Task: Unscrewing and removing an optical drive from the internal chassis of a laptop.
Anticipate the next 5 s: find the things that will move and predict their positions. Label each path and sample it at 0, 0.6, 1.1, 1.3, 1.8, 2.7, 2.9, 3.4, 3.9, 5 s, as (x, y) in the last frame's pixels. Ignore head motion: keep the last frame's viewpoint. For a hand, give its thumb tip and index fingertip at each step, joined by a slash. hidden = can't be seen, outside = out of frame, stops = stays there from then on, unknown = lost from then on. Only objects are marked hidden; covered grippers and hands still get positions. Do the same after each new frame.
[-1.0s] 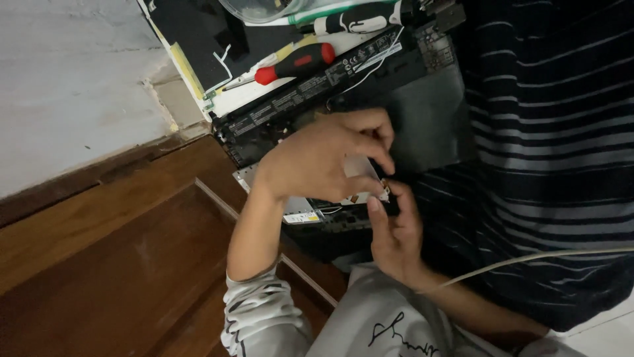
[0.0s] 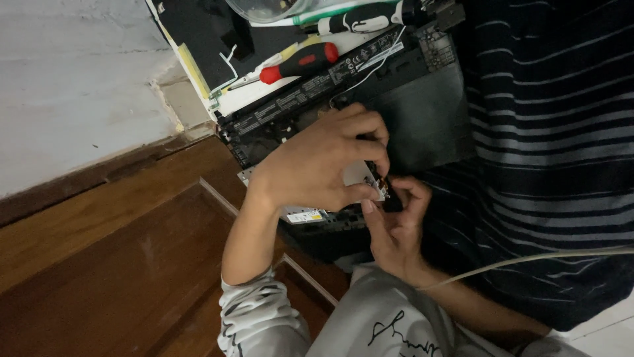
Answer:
left hand: (379, 198)/(380, 178) (386, 198)/(367, 184) (387, 199)/(369, 185) (383, 192)/(368, 183) (377, 181)/(376, 176) (382, 187)/(378, 183) (382, 187)/(383, 178) (376, 176)/(378, 177) (376, 178)/(380, 179) (344, 151)/(353, 139)
right hand: (370, 206)/(394, 183) (382, 195)/(385, 175) (381, 192)/(386, 172) (378, 199)/(387, 173) (376, 192)/(384, 171) (379, 194)/(388, 179) (380, 193)/(389, 175) (381, 192)/(382, 176) (381, 191)/(381, 179) (389, 186)/(389, 175)

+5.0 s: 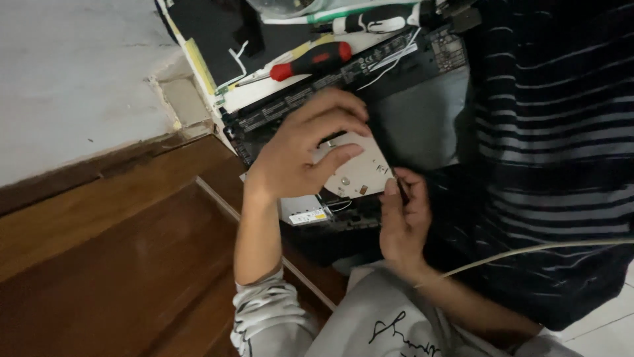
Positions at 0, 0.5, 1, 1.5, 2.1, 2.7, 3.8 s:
silver optical drive with extended tray: (319, 180) (326, 183) (329, 181) (331, 177) (314, 191) (296, 220) (300, 224)
left hand: (358, 145)/(367, 134) (357, 244)/(360, 254) (369, 230)/(372, 206) (334, 262)/(338, 253) (351, 192)/(342, 167) (319, 220)/(310, 197) (331, 229)/(312, 204)
right hand: (393, 184)/(393, 174) (413, 181)/(414, 172) (417, 186)/(416, 175) (423, 186)/(417, 175) (405, 215)/(403, 206) (392, 228)/(398, 209) (383, 236)/(388, 242)

